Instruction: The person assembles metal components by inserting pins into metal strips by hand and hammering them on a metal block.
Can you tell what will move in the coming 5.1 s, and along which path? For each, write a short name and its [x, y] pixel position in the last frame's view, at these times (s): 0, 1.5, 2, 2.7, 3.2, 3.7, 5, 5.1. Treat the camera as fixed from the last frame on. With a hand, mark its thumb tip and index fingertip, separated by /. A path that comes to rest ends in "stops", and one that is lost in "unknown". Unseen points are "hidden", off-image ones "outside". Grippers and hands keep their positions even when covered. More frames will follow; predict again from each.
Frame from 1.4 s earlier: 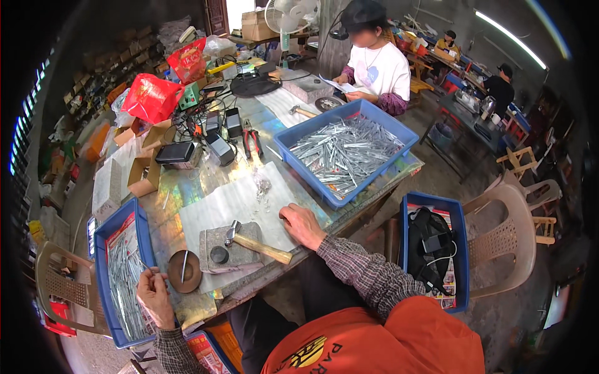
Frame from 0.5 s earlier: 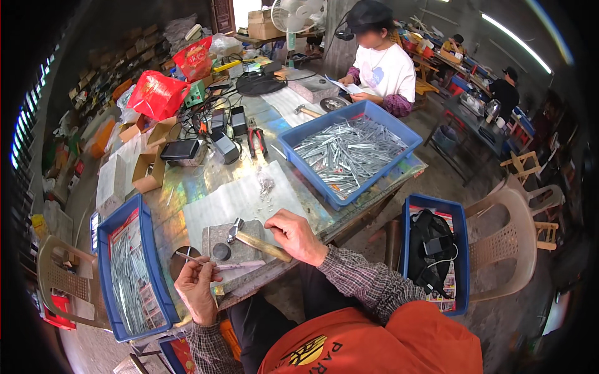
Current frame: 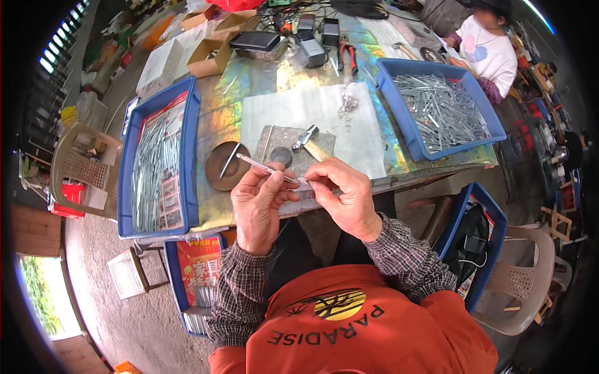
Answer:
ball-peen hammer with wooden handle: [316, 151] [316, 151] [316, 151] [316, 151] [316, 151] hidden [331, 155] [331, 151]
thin silver metal strip: [268, 169] [267, 185] [259, 171] [263, 145] [273, 148] hidden [290, 163] [289, 163]
left hand: [276, 174]/[278, 166] [276, 191]/[276, 183] [266, 173]/[269, 168] [273, 151]/[274, 149] [275, 156]/[275, 152] stops
right hand: [315, 184]/[310, 176] [306, 197]/[309, 194] [304, 187]/[307, 183] [322, 177]/[326, 173] [322, 170]/[324, 166] [270, 158]/[267, 146] [349, 173]/[347, 154] [349, 172]/[350, 153]

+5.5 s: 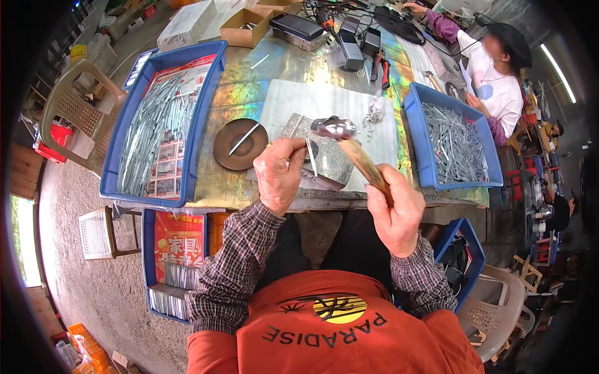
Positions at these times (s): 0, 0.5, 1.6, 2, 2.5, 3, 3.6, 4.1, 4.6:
ball-peen hammer with wooden handle: [359, 159] [357, 159] [353, 159] [345, 161] [350, 165] stops
thin silver metal strip: [312, 157] [315, 157] [268, 144] [268, 162] [299, 195] [308, 196] [273, 163] [248, 140] [248, 140]
left hand: [305, 150]/[303, 144] [302, 149]/[302, 141] [278, 141]/[280, 138] [276, 160]/[277, 157] [301, 203]/[301, 186] [295, 209]/[298, 199] [239, 148]/[239, 147] [198, 142]/[201, 140] [145, 168]/[144, 165]
right hand: [367, 187]/[377, 169] [366, 187]/[374, 167] [365, 181]/[370, 164] [357, 184]/[362, 162] [300, 211]/[303, 199] [304, 193]/[302, 198] [323, 198]/[319, 196] [333, 199]/[330, 196] [325, 203]/[323, 200]

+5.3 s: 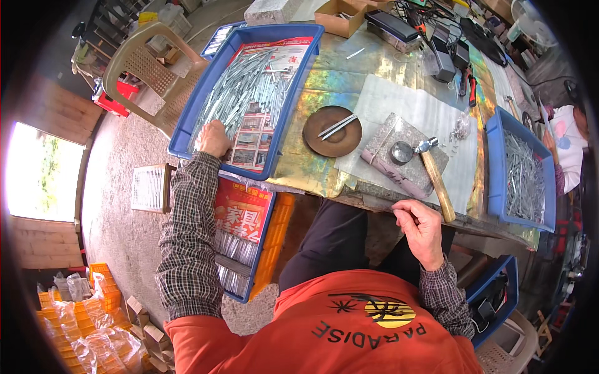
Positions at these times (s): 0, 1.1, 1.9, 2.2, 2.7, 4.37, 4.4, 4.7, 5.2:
left hand: [229, 143]/[221, 137] [235, 129]/[234, 127] [250, 112]/[247, 112] [253, 117]/[247, 115] [277, 96]/[273, 99] [237, 109]/[235, 108] [228, 112]/[226, 111] [231, 121]/[230, 117] [229, 126]/[227, 122]
right hand: [398, 212]/[397, 209] [416, 210]/[415, 207] [411, 210]/[411, 206] [411, 211]/[411, 207] [414, 216]/[414, 211] [465, 195]/[460, 192] [465, 192]/[460, 190] [455, 189]/[452, 188] [453, 190]/[449, 189]

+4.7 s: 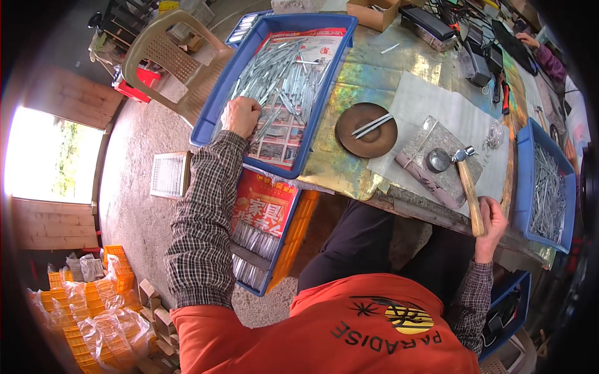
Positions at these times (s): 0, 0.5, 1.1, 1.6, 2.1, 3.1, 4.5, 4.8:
left hand: [257, 112]/[257, 108] [256, 117]/[253, 113] [254, 111]/[260, 103] [252, 116]/[246, 102] [254, 107]/[246, 98] [243, 111]/[238, 101] [244, 115]/[242, 110] [246, 112]/[243, 108]

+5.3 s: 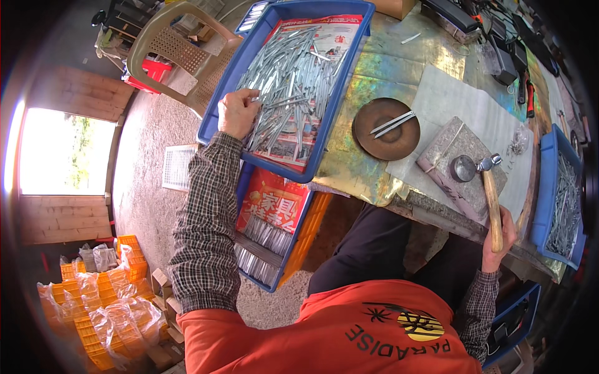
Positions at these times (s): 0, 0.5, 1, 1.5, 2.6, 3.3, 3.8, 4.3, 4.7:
thin silver metal strip: hidden [249, 102] [287, 110] [326, 133] [399, 146] [432, 139] [415, 119] [408, 120] [412, 124]
left hand: [257, 105]/[257, 95] [253, 107]/[258, 98] [283, 113]/[290, 107] [326, 133]/[331, 125] [406, 159]/[409, 150] [435, 150]/[435, 141] [421, 132]/[421, 128] [417, 135]/[417, 130] [416, 141]/[416, 134]
right hand: [495, 212]/[497, 206] [495, 210]/[495, 205] [494, 210]/[493, 205] [492, 212]/[493, 209] [503, 171]/[503, 168] [513, 199]/[516, 196] [495, 196]/[496, 182] [489, 186]/[489, 171] [491, 180]/[490, 167]

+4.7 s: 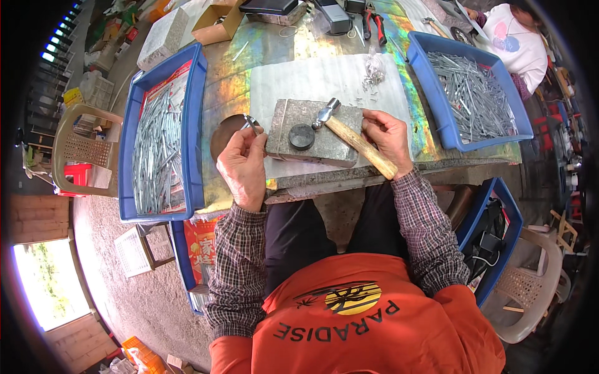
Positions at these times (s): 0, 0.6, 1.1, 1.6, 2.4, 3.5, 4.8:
thin silver metal strip: [252, 125] [252, 141] [281, 157] [285, 161] [286, 162] [270, 125] hidden
left hand: [263, 136]/[261, 131] [262, 145]/[263, 140] [288, 162]/[290, 155] [289, 166]/[292, 158] [293, 165]/[289, 161] [285, 130]/[283, 125] [295, 139]/[294, 126]
right hand: [363, 123]/[358, 112] [395, 119]/[392, 113] [329, 175]/[330, 171] [326, 178]/[330, 175] [329, 172]/[332, 174] [347, 160]/[351, 158] [297, 139]/[299, 133]

